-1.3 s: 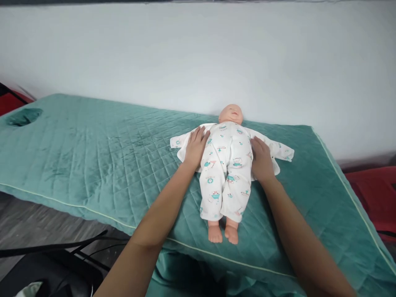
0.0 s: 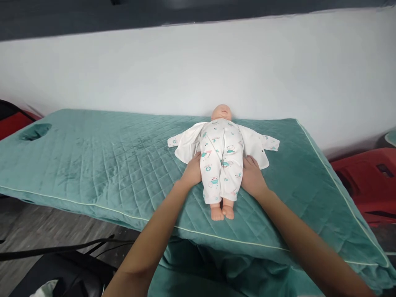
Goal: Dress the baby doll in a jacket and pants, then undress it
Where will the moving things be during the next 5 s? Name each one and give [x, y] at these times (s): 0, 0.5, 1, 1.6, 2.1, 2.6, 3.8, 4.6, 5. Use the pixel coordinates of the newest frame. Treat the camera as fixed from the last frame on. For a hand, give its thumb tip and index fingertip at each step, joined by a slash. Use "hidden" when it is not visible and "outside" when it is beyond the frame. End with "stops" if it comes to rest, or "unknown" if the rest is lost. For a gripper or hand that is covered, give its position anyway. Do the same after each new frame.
white patterned baby pants: [222, 159] [220, 158] [219, 160] [217, 161] [216, 164] [214, 170] stops
left hand: [209, 165]/[211, 163] [209, 164]/[211, 154] [200, 169]/[204, 172] [200, 196]/[202, 185] [202, 205]/[206, 203] [191, 214]/[195, 211] [212, 211]/[214, 212] [200, 217]/[202, 216] [185, 190]/[189, 186]
right hand: [236, 169]/[232, 166] [236, 173]/[235, 177] [236, 175]/[236, 179] [227, 188]/[224, 183] [209, 204]/[214, 201] [209, 217]/[213, 220] [234, 220]/[228, 218] [221, 217]/[213, 214] [243, 188]/[235, 182]

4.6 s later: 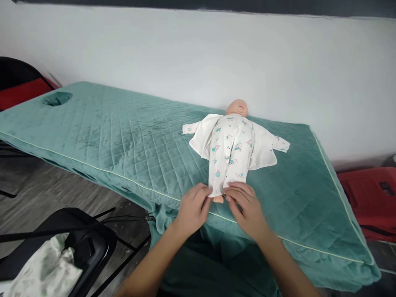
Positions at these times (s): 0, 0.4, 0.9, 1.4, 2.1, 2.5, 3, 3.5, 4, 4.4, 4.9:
white patterned baby jacket: [233, 139] [233, 139] [233, 141] [234, 143] [233, 144] [232, 142] [232, 142] [233, 145] [230, 149] stops
left hand: [209, 195]/[212, 195] [196, 172]/[200, 169] [208, 157]/[211, 155] [206, 160]/[212, 163] [192, 144]/[190, 146] [195, 144]/[190, 144] [208, 130]/[208, 135] [231, 112]/[231, 114] [232, 119]/[232, 119] [233, 111]/[234, 114] [236, 115]/[236, 116]
right hand: [230, 198]/[222, 195] [252, 178]/[244, 172] [252, 169]/[249, 172] [262, 169]/[259, 173] [271, 163]/[276, 164] [254, 149]/[255, 150] [247, 156]/[247, 161] [243, 113]/[245, 121] [241, 119]/[241, 122] [242, 117]/[241, 119] [240, 118]/[238, 117]

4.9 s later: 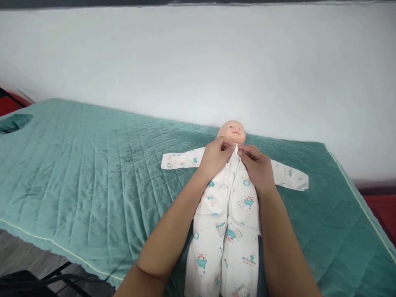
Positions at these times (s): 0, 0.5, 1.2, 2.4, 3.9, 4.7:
left hand: [234, 147]/[234, 147] [232, 152]/[237, 149] [228, 153]/[239, 148] [228, 151]/[237, 147] [235, 169]/[233, 172] [229, 169]/[234, 164]
right hand: [240, 152]/[236, 148] [235, 153]/[236, 151] [236, 156]/[238, 150] [242, 155]/[235, 154] [240, 172]/[241, 171] [229, 179]/[234, 170]

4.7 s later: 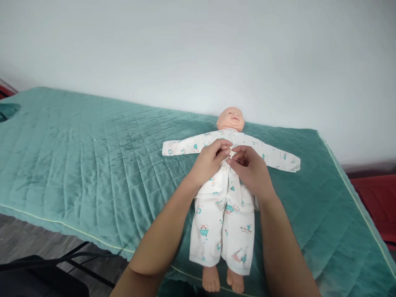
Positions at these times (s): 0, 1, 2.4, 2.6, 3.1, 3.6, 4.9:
left hand: [228, 151]/[232, 147] [222, 154]/[222, 156] [235, 170]/[226, 172] [234, 171]/[227, 171] [229, 176]/[226, 171] [223, 175]/[228, 167] [164, 154]/[166, 142]
right hand: [228, 160]/[233, 152] [229, 167]/[237, 164] [232, 157]/[232, 173] [235, 157]/[235, 169] [233, 160]/[234, 168] [227, 172]/[231, 170] [282, 170]/[288, 159]

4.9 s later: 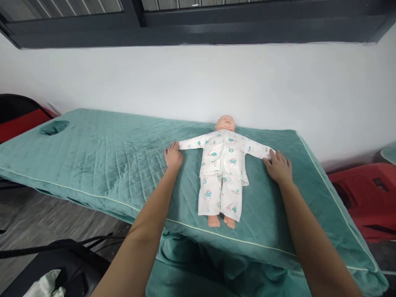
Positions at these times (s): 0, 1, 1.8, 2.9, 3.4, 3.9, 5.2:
left hand: [177, 150]/[178, 142] [193, 196]/[198, 188] [201, 222]/[204, 221] [198, 220]/[203, 217] [220, 221]/[225, 211] [224, 212]/[224, 207] [225, 216]/[223, 214]
right hand: [265, 159]/[271, 151] [218, 210]/[214, 208] [213, 217]/[212, 213] [223, 221]/[219, 220] [238, 219]/[236, 208] [238, 220]/[236, 219] [239, 222]/[240, 218]

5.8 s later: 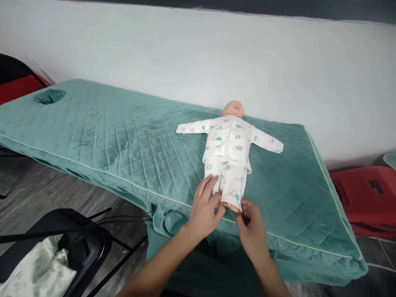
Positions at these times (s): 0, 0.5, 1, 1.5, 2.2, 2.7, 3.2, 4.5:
white patterned baby jacket: [229, 140] [229, 140] [229, 140] [231, 133] [233, 138] [231, 131] [232, 130] [231, 135]
left hand: [221, 201]/[222, 202] [220, 202]/[223, 201] [207, 137]/[208, 138] [219, 125]/[220, 128] [220, 130]/[222, 130] [229, 152]/[233, 145] [228, 146]/[230, 147] [209, 124]/[210, 131]

